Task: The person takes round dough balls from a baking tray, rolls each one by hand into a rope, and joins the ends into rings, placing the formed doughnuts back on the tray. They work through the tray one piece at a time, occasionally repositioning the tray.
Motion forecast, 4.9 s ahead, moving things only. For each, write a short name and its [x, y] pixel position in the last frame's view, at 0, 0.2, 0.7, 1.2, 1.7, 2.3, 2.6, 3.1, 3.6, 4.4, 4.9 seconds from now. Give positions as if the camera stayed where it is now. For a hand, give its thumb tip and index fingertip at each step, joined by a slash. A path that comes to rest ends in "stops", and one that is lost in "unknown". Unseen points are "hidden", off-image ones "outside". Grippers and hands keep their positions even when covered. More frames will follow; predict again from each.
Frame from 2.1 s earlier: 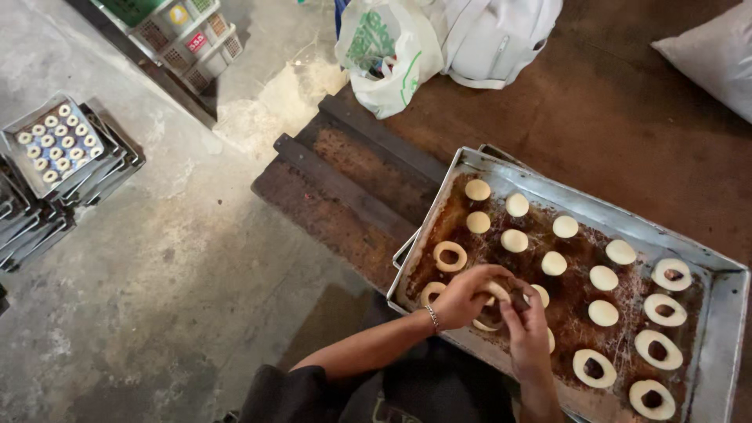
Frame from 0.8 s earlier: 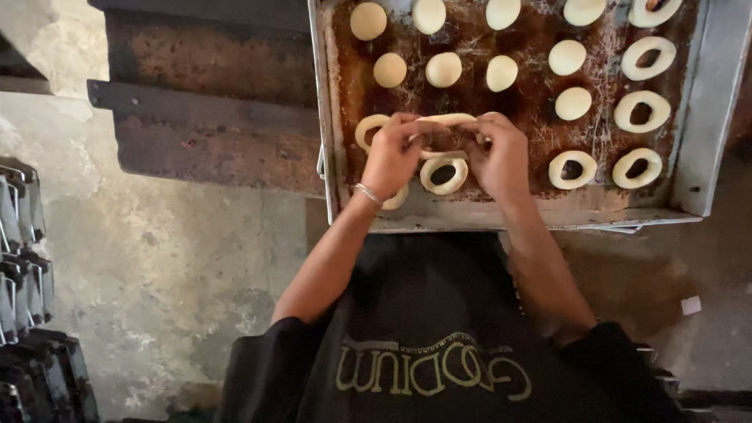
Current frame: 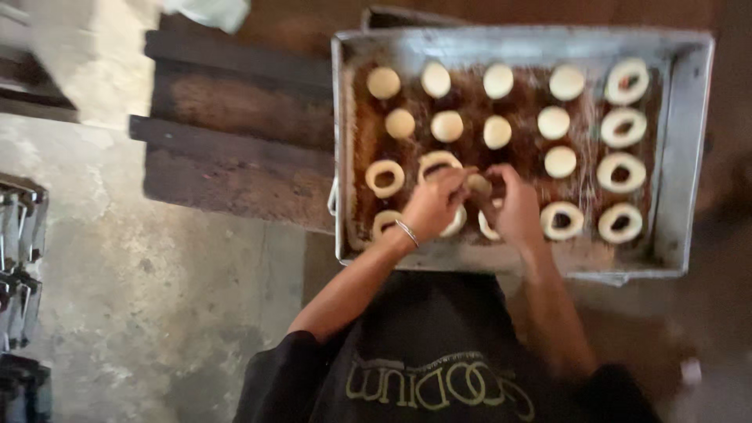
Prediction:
dough piece: [478, 186] [469, 187] [462, 219] [483, 204] [495, 180] [504, 174] stops
dough piece: [559, 162] [559, 162] [559, 162] [559, 162] [559, 162] [550, 168] [492, 189] [458, 199] [491, 195] [567, 173] [567, 173]
dough piece: [553, 122] [553, 122] [553, 122] [553, 122] [553, 122] [553, 122] [553, 122] [553, 122] [553, 122] [553, 122] [534, 157]
left hand: [468, 188]/[476, 167] [464, 192]/[472, 171] [463, 234]/[461, 202] [444, 189]/[452, 164] [479, 186]/[489, 170] [490, 203]/[494, 186] [483, 193]/[492, 169] [441, 185]/[436, 158] [467, 174]/[480, 142] [541, 164]/[545, 148] [520, 170]/[541, 145]
right hand: [475, 193]/[486, 175] [469, 197]/[479, 176] [460, 208]/[465, 179] [511, 213]/[506, 178] [510, 194]/[512, 179] [541, 174]/[562, 167] [486, 193]/[498, 172] [488, 221]/[484, 187] [526, 229]/[528, 183] [560, 141]/[577, 123] [525, 165]/[549, 143]

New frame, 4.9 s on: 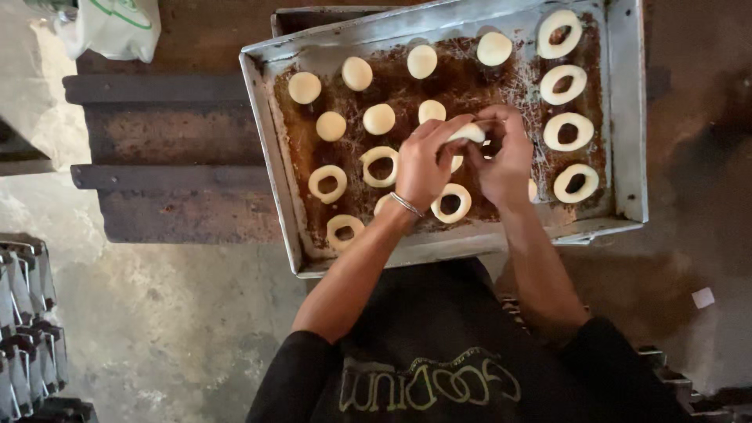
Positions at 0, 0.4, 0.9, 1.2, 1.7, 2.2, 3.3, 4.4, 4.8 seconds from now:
dough piece: [466, 133] [482, 159] [482, 137] [505, 94] [500, 93] stops
dough piece: [493, 48] [493, 48] [493, 48] [493, 48] [494, 49] [432, 130] [490, 82] [486, 44] [486, 44]
dough piece: [422, 61] [422, 61] [422, 61] [422, 61] [422, 61] [422, 61] [422, 61] [405, 101] [418, 144]
left hand: [458, 148]/[472, 118] [452, 145]/[455, 113] [447, 127]/[461, 94] [487, 103]/[497, 80] [467, 113]/[469, 94] [426, 139]/[427, 111] [452, 103]/[467, 52] [397, 109]/[397, 80] [415, 152]/[398, 123]
right hand: [465, 141]/[483, 113] [498, 180]/[502, 138] [522, 146]/[540, 102] [515, 111]/[516, 95] [489, 47]/[510, 35] [433, 140]/[446, 108] [513, 82]/[538, 46] [408, 108]/[412, 83] [435, 148]/[435, 110]

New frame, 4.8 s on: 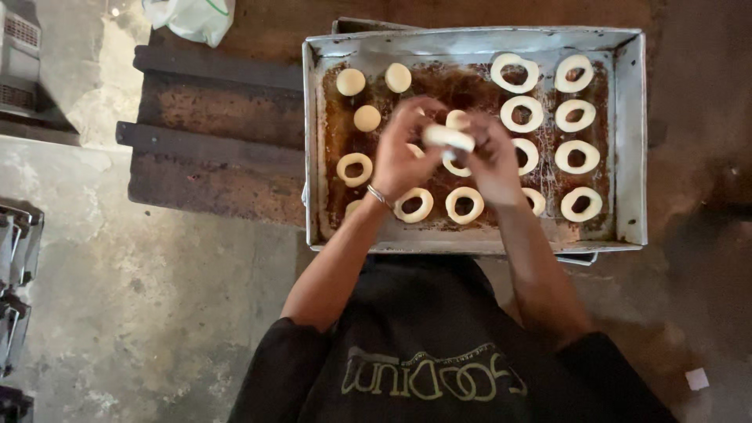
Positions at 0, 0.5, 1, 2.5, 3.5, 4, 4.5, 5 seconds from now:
dough piece: [448, 139] [437, 135] [459, 77] stops
dough piece: [457, 120] [457, 120] [457, 120] [422, 151] [457, 120] [462, 117] stops
dough piece: [412, 120] [412, 120] [412, 120] [412, 120] [412, 120] [411, 144] [409, 160] [397, 146]
left hand: [444, 145]/[435, 114] [415, 126]/[422, 93] [441, 84]/[457, 69] [404, 140]/[412, 111] [423, 141]/[422, 128] [402, 151]/[403, 127] [408, 158]/[397, 124] [385, 134]/[377, 100]
right hand: [459, 153]/[465, 117] [477, 164]/[473, 121] [478, 82]/[469, 63] [455, 181]/[439, 145] [447, 127]/[448, 119] [411, 154]/[416, 130] [433, 190]/[432, 146] [442, 170]/[426, 140]

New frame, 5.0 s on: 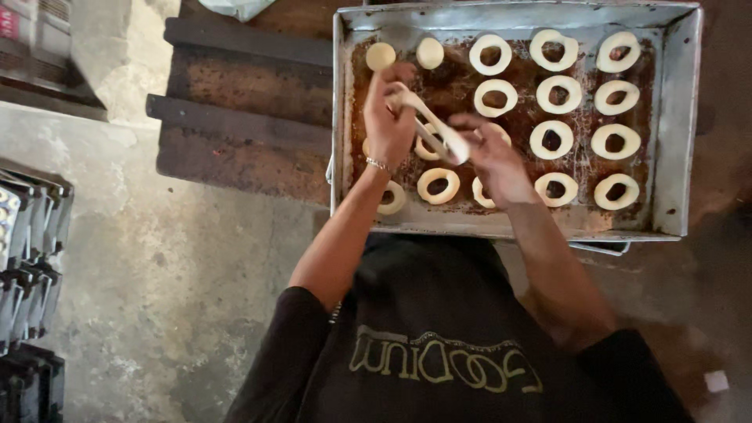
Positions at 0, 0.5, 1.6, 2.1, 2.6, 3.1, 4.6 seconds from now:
dough piece: [429, 122] [447, 102] [439, 93] stops
dough piece: [430, 53] [430, 53] [453, 99] [453, 119] [452, 76] [431, 49] [432, 52]
dough piece: [380, 56] [380, 56] [380, 56] [380, 56] [380, 56] [380, 56] [402, 101]
left hand: [416, 110]/[410, 74] [430, 108]/[429, 72] [439, 103]/[454, 75] [427, 117]/[437, 93] [423, 95]/[432, 47] [419, 69]/[418, 54] [387, 94]/[380, 62]
right hand: [475, 148]/[459, 117] [463, 115]/[467, 104] [452, 108]/[464, 81] [514, 126]/[496, 95] [478, 73]/[498, 35] [437, 57]/[439, 51] [439, 123]/[428, 91]

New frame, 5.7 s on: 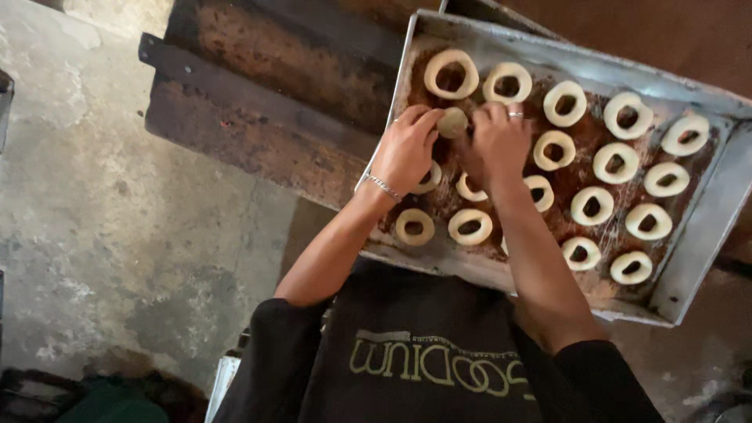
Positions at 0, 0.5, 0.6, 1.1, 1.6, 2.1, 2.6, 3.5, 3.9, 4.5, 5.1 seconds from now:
dough piece: [451, 122] [465, 168] [464, 173] [431, 201] [449, 138] [429, 129] [399, 185] [399, 185] [399, 185] [399, 185] hidden
metal baking tray: hidden hidden hidden hidden hidden hidden [291, 418] [291, 418] outside [256, 295] [552, 162]
dough piece: hidden hidden hidden hidden hidden hidden [246, 365] [246, 365] [246, 365] [349, 185] [368, 167]
dough piece: hidden hidden hidden hidden hidden hidden [250, 389] [250, 389] [250, 389] [286, 200] [384, 126]
left hand: [433, 132]/[440, 110] [450, 166]/[465, 141] [457, 180]/[471, 152] [413, 169]/[424, 136] [428, 137]/[429, 95] [424, 164]/[426, 148] outside/[427, 418] outside outside outside outside/[416, 421]
right hand: [456, 129]/[474, 114] [460, 164]/[482, 142] [461, 162]/[492, 136] [476, 232]/[463, 185] [471, 148]/[480, 140] [450, 161]/[451, 146] [350, 296]/[345, 292] [309, 392]/[313, 382] [293, 402]/[299, 400] [362, 313]/[364, 313] [503, 267]/[499, 270]

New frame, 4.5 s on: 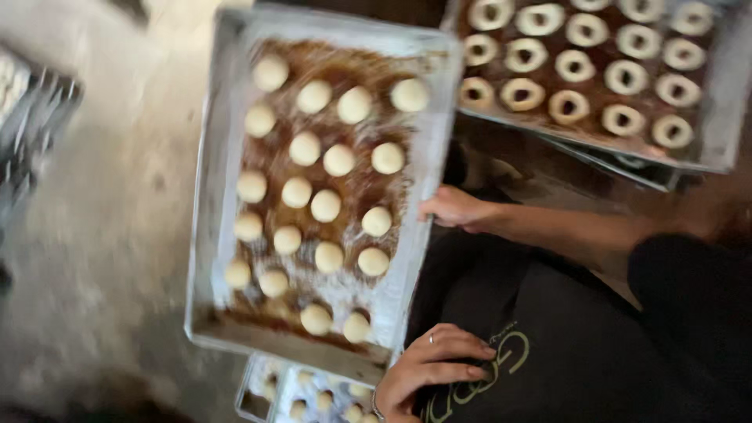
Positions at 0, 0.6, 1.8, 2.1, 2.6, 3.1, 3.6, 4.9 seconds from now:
metal baking tray: [320, 194] [598, 45] [612, 2] stops
dough piece: [410, 95] [425, 84] [469, 96] [502, 77] [497, 75] [489, 73] [462, 91] hidden
dough piece: [355, 105] [445, 34] [481, 25] [481, 25] [481, 25] [481, 25] [481, 25] [532, 27]
left hand: outside/[476, 369] [520, 184]/[533, 158] [460, 56]/[465, 33] [501, 60]/[517, 27] [504, 40]/[506, 17] [462, 35]/outside [454, 85]/[460, 82] [523, 30]/[536, 3]
right hand: [423, 212]/[425, 215] [558, 161]/[555, 163] [474, 101]/[472, 78] [505, 71]/[517, 48] [513, 82]/[520, 46] [554, 53]/[547, 16] [480, 84]/[478, 64] [535, 34]/[552, 11]

